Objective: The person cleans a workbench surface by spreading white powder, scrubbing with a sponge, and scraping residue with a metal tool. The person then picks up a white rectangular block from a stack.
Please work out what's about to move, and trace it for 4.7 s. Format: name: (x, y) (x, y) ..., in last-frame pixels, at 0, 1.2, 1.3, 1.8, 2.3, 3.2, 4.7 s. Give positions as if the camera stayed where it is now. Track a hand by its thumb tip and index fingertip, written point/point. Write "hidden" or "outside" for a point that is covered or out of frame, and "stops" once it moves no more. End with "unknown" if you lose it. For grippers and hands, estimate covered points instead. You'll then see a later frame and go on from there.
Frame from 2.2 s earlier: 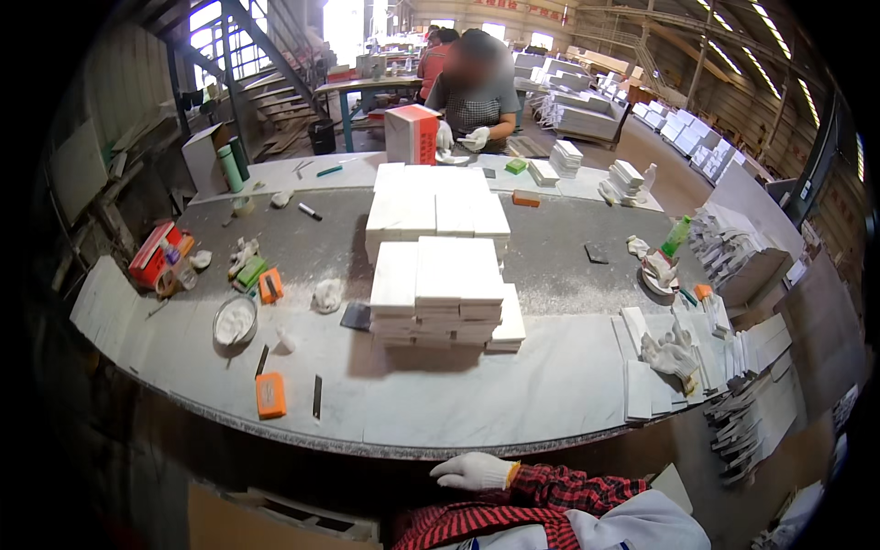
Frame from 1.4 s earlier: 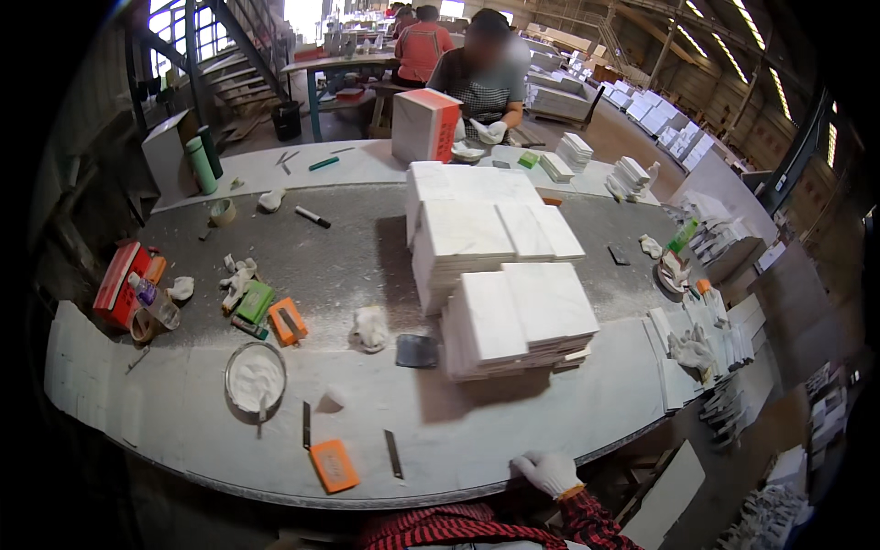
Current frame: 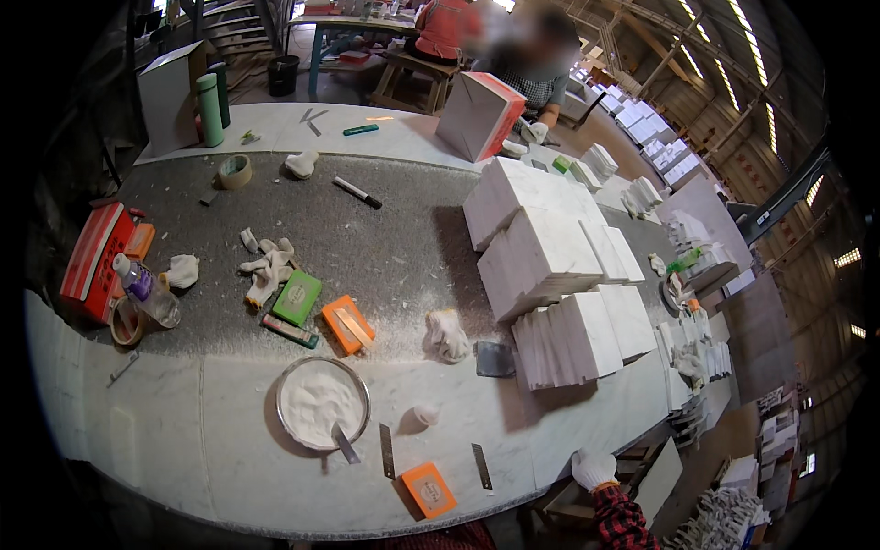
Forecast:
left hand: (371, 475)/(360, 465) outside (321, 543)/(321, 534) (428, 549)/(428, 534) outside/(447, 546) (430, 510)/(424, 478) (436, 493)/(420, 467)
right hand: (572, 455)/(581, 460) (578, 446)/(577, 443) (585, 458)/(582, 452) (495, 513)/(493, 517) (472, 528)/(473, 526) (464, 532)/(466, 530) (459, 532)/(461, 530)

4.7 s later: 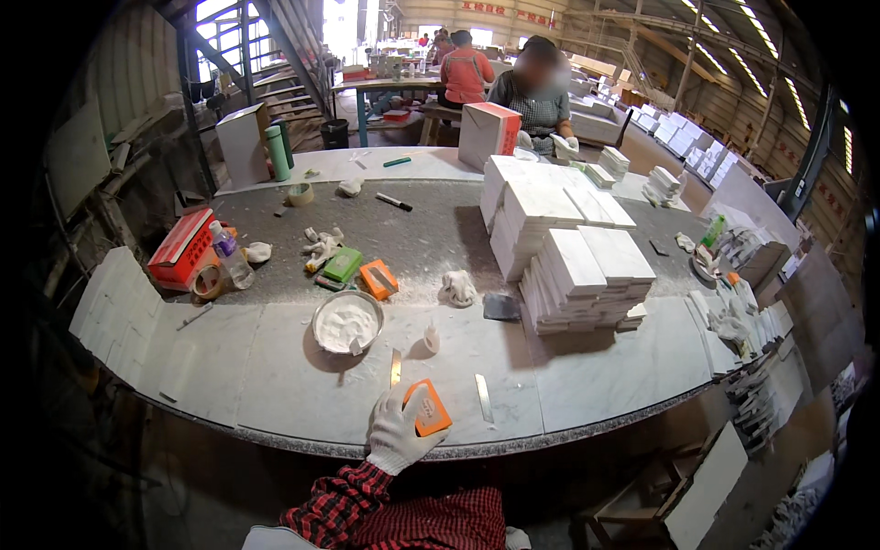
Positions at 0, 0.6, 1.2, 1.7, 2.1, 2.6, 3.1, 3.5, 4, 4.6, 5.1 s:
orange box: (428, 408) (427, 417) (289, 396) (276, 303) stops
small white glue bottle: (432, 337) (432, 337) (432, 337) (432, 337) (432, 337) (437, 336) (470, 321) (480, 322) (491, 319) (478, 324) (478, 324)
left hand: (441, 430)/(421, 387) (442, 446)/(427, 397) (312, 415)/(279, 373) (292, 316)/(265, 285) (267, 412)/(259, 392) (278, 409)/(269, 394) (277, 409)/(273, 398) (275, 409)/(272, 399) (275, 404)/(273, 393) stops
right hand: (494, 530)/(497, 529) (537, 468)/(535, 465) (515, 478)/(511, 475) (506, 495)/(507, 490) (459, 412)/(464, 402) (432, 342)/(449, 335) (470, 324)/(480, 321) (480, 325)/(489, 324) (492, 322)/(504, 319) (496, 361)/(502, 353) (497, 395)/(506, 378)

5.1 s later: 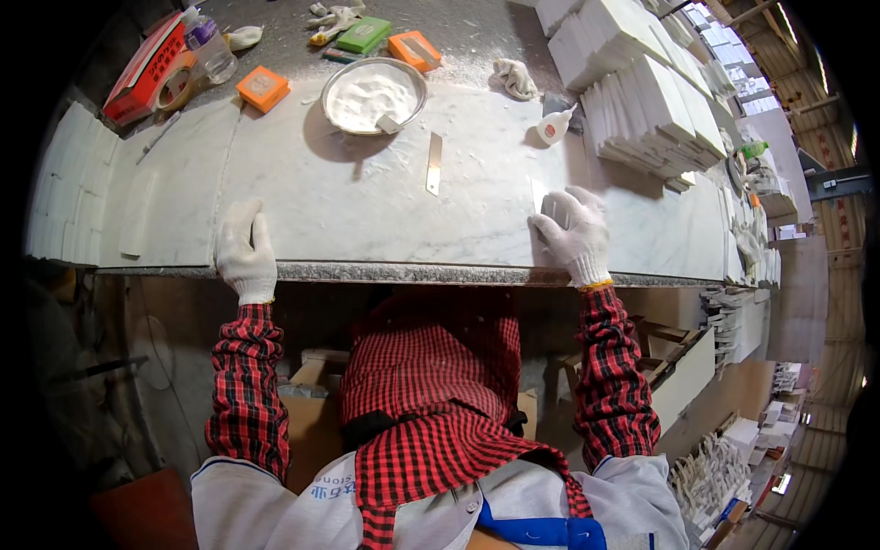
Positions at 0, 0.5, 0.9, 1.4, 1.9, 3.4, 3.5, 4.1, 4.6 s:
flat metal blade: (538, 199) (543, 187) (561, 182) hidden hidden hidden hidden hidden hidden
right hand: (546, 214)/(559, 197) (560, 207)/(561, 193) (569, 206)/(573, 204) (544, 172)/(528, 157) (519, 124)/(506, 106) (496, 137)/(480, 133) (499, 141)/(485, 137) (527, 142)/(523, 152) (532, 154)/(527, 162)

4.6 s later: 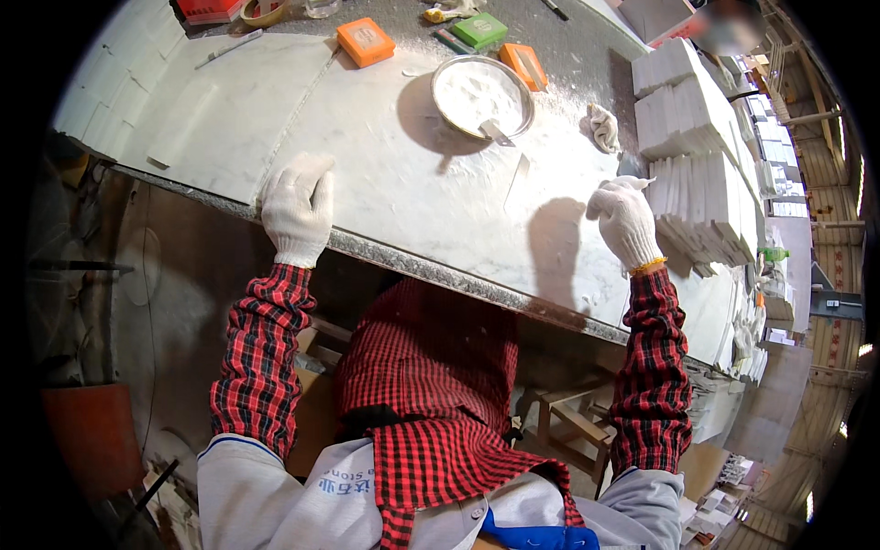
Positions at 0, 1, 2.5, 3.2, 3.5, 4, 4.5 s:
flat metal blade: (517, 184) (517, 184) (517, 184) (519, 202) (520, 209) (512, 220) (518, 216)
left hand: (321, 174)/(324, 162) (323, 171)/(327, 157) (320, 172)/(325, 161) (327, 173)/(331, 161) (335, 166)/(339, 146) (392, 89)/(412, 84) (289, 171)/(307, 156)
right hand: (601, 206)/(593, 211) (615, 262)/(598, 249) (596, 287)/(588, 283) (491, 261)/(510, 211) (489, 293)/(521, 222) (495, 292)/(505, 254) (493, 290)/(513, 233)

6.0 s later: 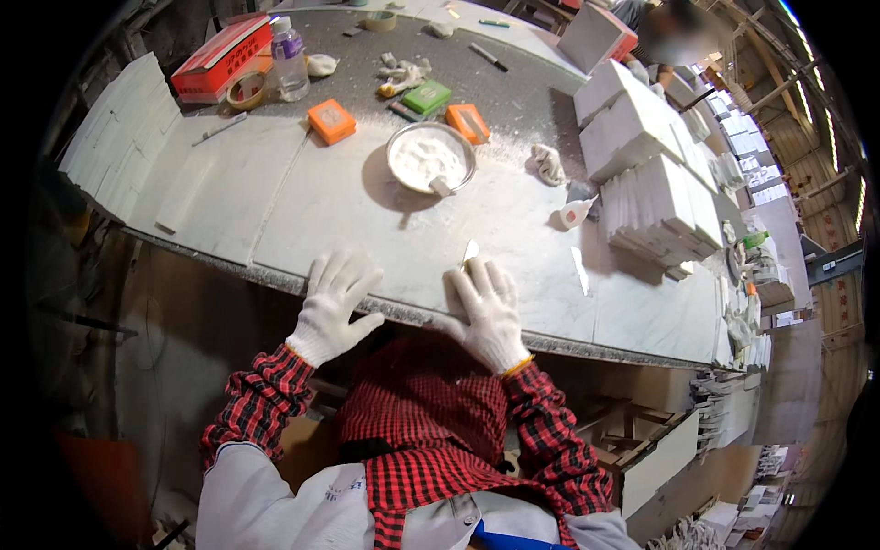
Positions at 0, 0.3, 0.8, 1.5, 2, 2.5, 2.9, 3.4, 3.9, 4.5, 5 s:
flat metal blade: (470, 254) (461, 269) hidden hidden hidden hidden (554, 272) stops
metal bowl of white powder: (430, 159) (430, 159) (430, 159) (430, 159) (436, 173) (436, 170) (391, 132) (373, 125) (366, 122) stops
crumpled white glove rag: (547, 164) (547, 164) (547, 164) (547, 164) (541, 174) (548, 161) (537, 309) (480, 226) (501, 222) (495, 177) (422, 165)
left hand: (372, 316)/(375, 285) (351, 353)/(355, 338) (381, 371)/(383, 353) (376, 196)/(369, 193) (408, 199)/(394, 178) (406, 192)/(411, 169) (350, 166)/(358, 139) (337, 153)/(344, 134) (292, 215)/(290, 198) (373, 219)/(393, 195) (326, 195)/(319, 192)
right hand: (442, 323)/(457, 274) (443, 327)/(451, 298) (521, 277)/(523, 261) (528, 212)/(549, 186) (536, 172)/(542, 166) (558, 161)/(565, 154) (543, 308)/(557, 301) (486, 224)/(499, 227) (503, 214)/(516, 216) (494, 170)/(495, 166) (429, 154)/(425, 147)

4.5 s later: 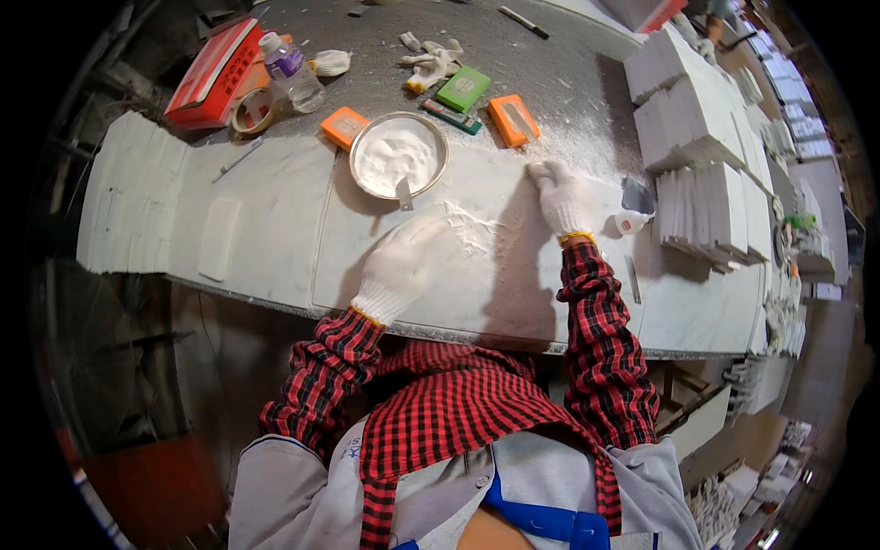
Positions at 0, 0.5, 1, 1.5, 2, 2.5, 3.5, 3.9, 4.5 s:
crumpled white glove rag: (543, 177) (464, 177) (481, 171) (510, 173) (505, 171) (570, 254) (475, 303) (480, 227) (393, 241)
left hand: (421, 251)/(439, 224) (367, 229)/(357, 215) (361, 185)/(361, 170) (398, 212)/(391, 185) (404, 223)/(412, 209) (410, 305)/(419, 284) (405, 358)/(413, 353) (399, 355)/(406, 348) (403, 351)/(410, 344)
right hand: (542, 170)/(542, 163) (470, 165)/(465, 154) (485, 173)/(478, 166) (501, 175)/(501, 164) (501, 175)/(498, 165) (568, 249)/(575, 229) (492, 315)/(472, 299) (485, 244)/(472, 231) (403, 247)/(394, 243)

